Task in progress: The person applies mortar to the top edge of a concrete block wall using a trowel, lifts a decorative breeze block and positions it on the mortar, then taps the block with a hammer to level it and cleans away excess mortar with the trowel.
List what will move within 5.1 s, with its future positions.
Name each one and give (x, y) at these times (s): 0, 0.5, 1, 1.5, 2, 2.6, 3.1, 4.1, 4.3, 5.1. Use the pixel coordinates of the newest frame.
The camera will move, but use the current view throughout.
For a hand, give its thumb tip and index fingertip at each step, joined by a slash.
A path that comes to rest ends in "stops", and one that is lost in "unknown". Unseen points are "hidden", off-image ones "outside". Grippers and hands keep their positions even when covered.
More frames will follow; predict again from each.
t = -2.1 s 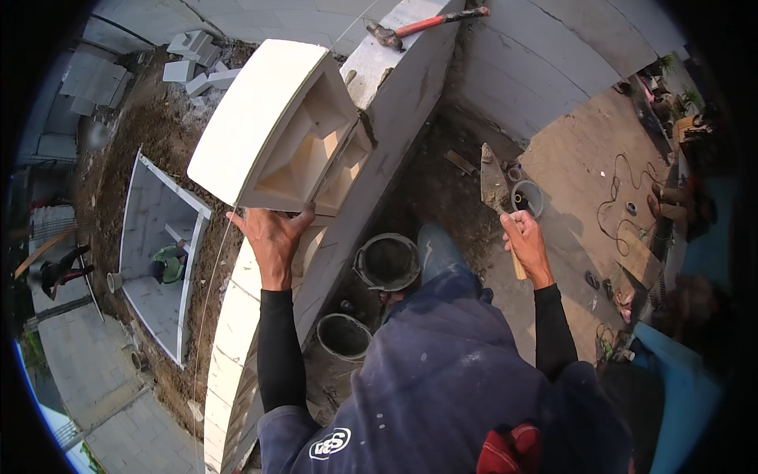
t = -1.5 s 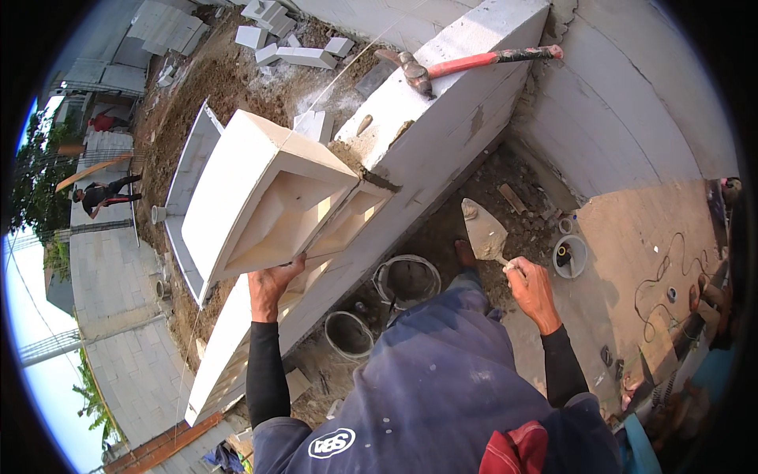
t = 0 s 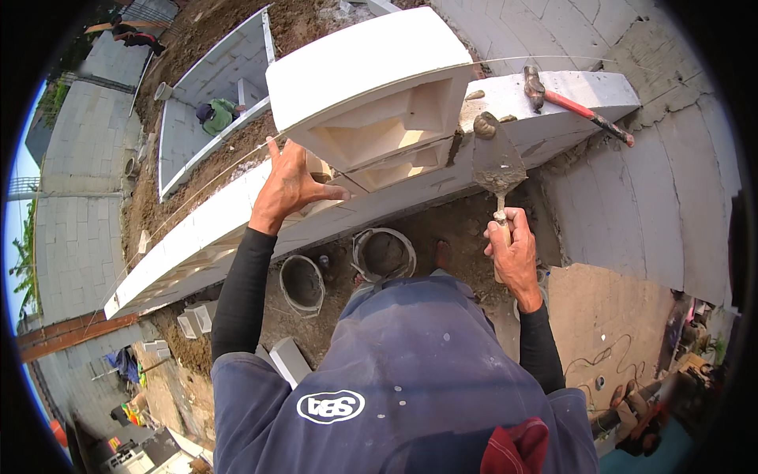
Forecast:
masonry trowel with wooden handle: (499, 174) (410, 240) (359, 181) (354, 243) (344, 195) (327, 202) (339, 174) (294, 210) (308, 246) (415, 326)
left hand: (346, 196)/(324, 139) (269, 225)/(240, 174) (268, 265)/(247, 233) (282, 339)/(279, 335) (274, 283)/(274, 277) (283, 306)/(281, 300) (279, 301)/(279, 297) (280, 299)/(280, 294) (282, 305)/(282, 301) (316, 317)/(315, 318)
right hand: (493, 223)/(497, 218) (419, 284)/(417, 276) (351, 222)/(363, 209) (363, 285)/(370, 266) (345, 250)/(358, 234) (330, 254)/(344, 238) (328, 226)/(344, 220) (303, 258)/(311, 240) (320, 297)/(331, 278) (404, 354)/(414, 345)

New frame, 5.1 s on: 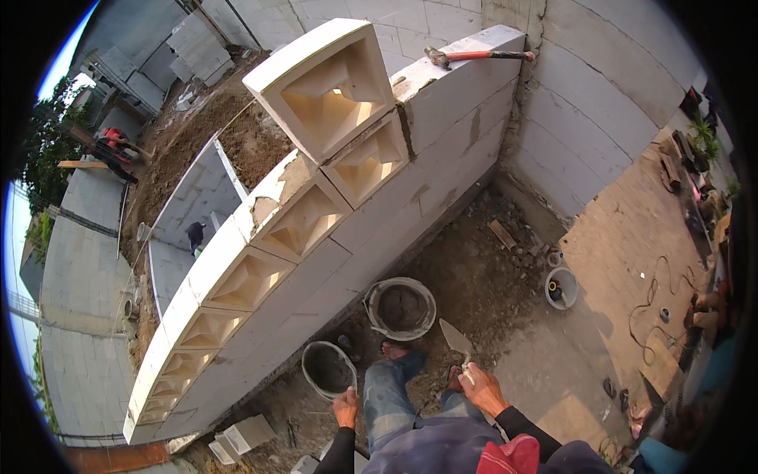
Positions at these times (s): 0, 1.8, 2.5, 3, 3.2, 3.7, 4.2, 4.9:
masonry trowel with wooden handle: (459, 345) (428, 323) (416, 326) (408, 331) (400, 319) (331, 244) (317, 187) (308, 207)
left hand: (352, 391)/(352, 393) (387, 402)/(361, 396) (390, 405)/(366, 401) (386, 401)/(358, 398) (362, 387)/(346, 388) (323, 417)/(320, 421) (312, 416)/(320, 418) (306, 401)/(311, 402)
right hand: (462, 378)/(468, 366) (432, 329)/(436, 329) (417, 334)/(427, 334) (423, 342)/(423, 351) (422, 337)/(418, 346) (368, 268)/(369, 286) (348, 213)/(342, 191) (353, 240)/(337, 213)

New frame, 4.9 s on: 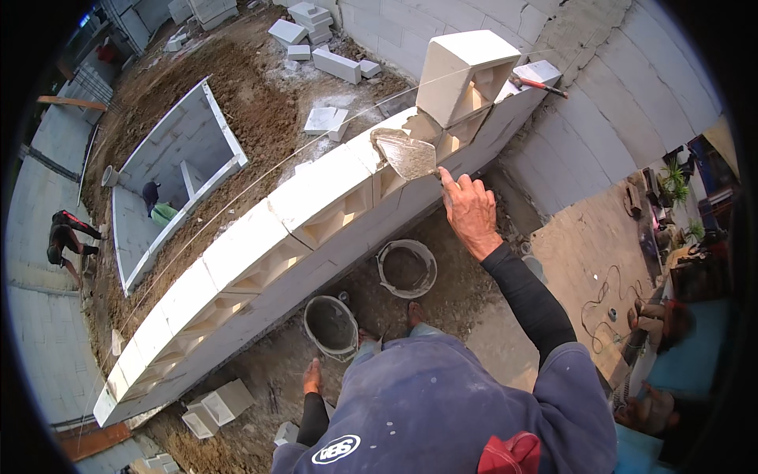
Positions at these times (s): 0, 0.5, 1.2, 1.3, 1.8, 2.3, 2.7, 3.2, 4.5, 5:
masonry trowel with wooden handle: (413, 159) (425, 153) (414, 155) (432, 143) (428, 138) (439, 258) (412, 287) (397, 289) (456, 133) (435, 144)
left hand: (315, 359)/(315, 361) (303, 378)/(304, 381) (291, 365)/(293, 367) (291, 368)/(289, 369) (287, 367)/(288, 368) (311, 402)/(308, 401) (293, 431)/(288, 433) (321, 437)/(309, 441) (320, 372)/(317, 371) (301, 353)/(302, 354)
right hand: (449, 193)/(443, 169) (439, 196)/(446, 177) (443, 194)/(443, 172) (455, 184)/(457, 162) (425, 180)/(437, 168) (440, 288)/(448, 283) (416, 298)/(417, 299) (403, 298)/(409, 302) (469, 172)/(478, 174) (452, 153)/(460, 175)

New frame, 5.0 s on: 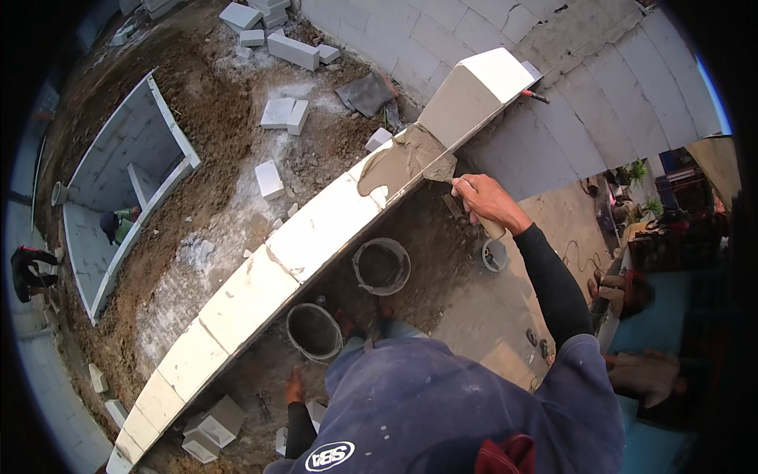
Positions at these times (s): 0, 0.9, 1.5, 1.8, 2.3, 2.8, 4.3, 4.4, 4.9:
masonry trowel with wooden handle: (438, 167) (405, 192) (425, 230) (408, 214) (385, 210) (407, 213) (445, 191) (433, 190) (397, 263)
left hand: (294, 366)/(293, 365) (294, 375)/(295, 376) (291, 380)/(291, 378) (282, 365)/(281, 366) (290, 369)/(289, 367) (292, 374)/(293, 378) (333, 387)/(326, 392) (337, 392)/(328, 395) (331, 404)/(324, 404)
right hand: (457, 180)/(462, 199) (435, 194)/(441, 218) (453, 254)/(453, 266) (430, 243)/(431, 253) (414, 231)/(429, 238) (426, 244)/(426, 250) (465, 218)/(455, 229) (450, 218)/(440, 228) (423, 288)/(426, 292)

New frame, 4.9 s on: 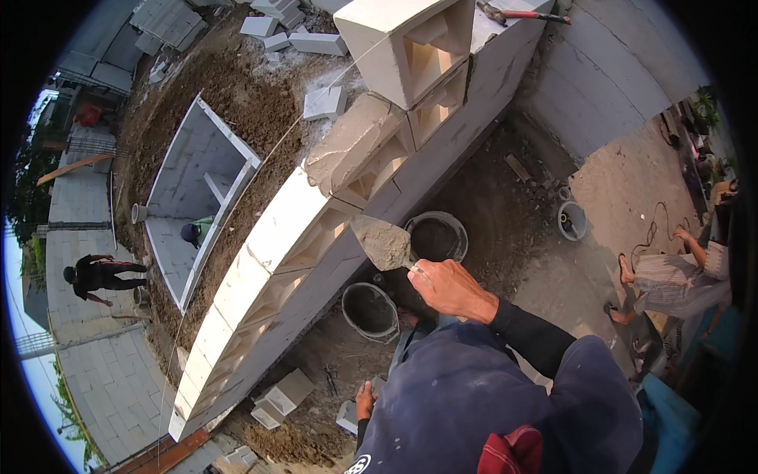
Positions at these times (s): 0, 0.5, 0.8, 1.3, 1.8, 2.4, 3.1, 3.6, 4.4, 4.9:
masonry trowel with wooden handle: (387, 246) (442, 264) (448, 258) (456, 258) (451, 250) (440, 258) (388, 138) (387, 170) (388, 134) (378, 135)
left hand: (368, 382)/(366, 381) (334, 400)/(336, 398) (350, 372)/(344, 371) (356, 408)/(349, 396) (363, 414)/(363, 407) (379, 399)/(363, 396) (377, 358)/(368, 363) (374, 373)/(373, 381) (344, 362)/(348, 365) (335, 360)/(335, 364)
right hand: (416, 274)/(427, 277) (449, 288)/(456, 282) (455, 276)/(458, 275) (456, 261)/(457, 263) (445, 258)/(446, 260) (456, 268)/(456, 275) (433, 168)/(431, 148) (425, 184)/(443, 185) (409, 146)/(435, 155) (405, 155)/(415, 176)

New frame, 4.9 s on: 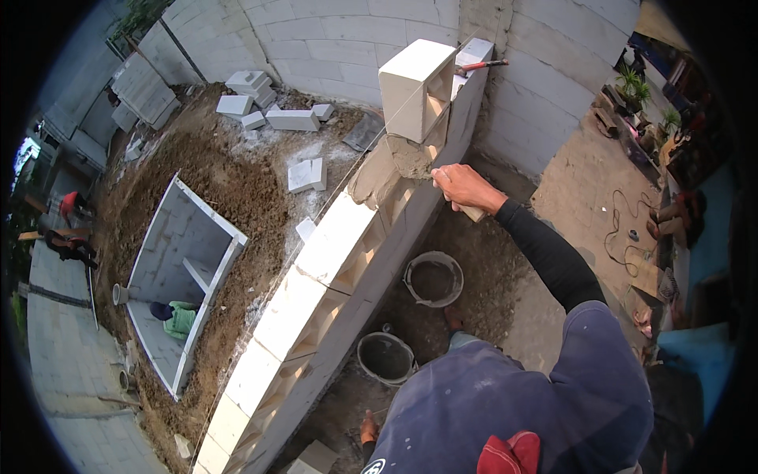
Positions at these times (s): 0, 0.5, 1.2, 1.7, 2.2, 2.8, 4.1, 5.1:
masonry trowel with wooden handle: (415, 162) (469, 212) (453, 283) (443, 301) (459, 289) (451, 149) (482, 127) (465, 137)
left hand: (370, 409)/(369, 416) (383, 422)/(390, 425) (398, 454)/(386, 461) (411, 439)/(399, 451) (411, 431)/(400, 438) (401, 411)/(401, 419) (397, 413)/(397, 418) (388, 413)/(388, 416)
right hand: (437, 172)/(443, 189) (491, 223)/(494, 242) (465, 285)/(464, 281) (455, 296)/(455, 291) (478, 298)/(480, 299) (464, 180)/(474, 185) (486, 161)/(495, 173) (476, 173)/(476, 181)

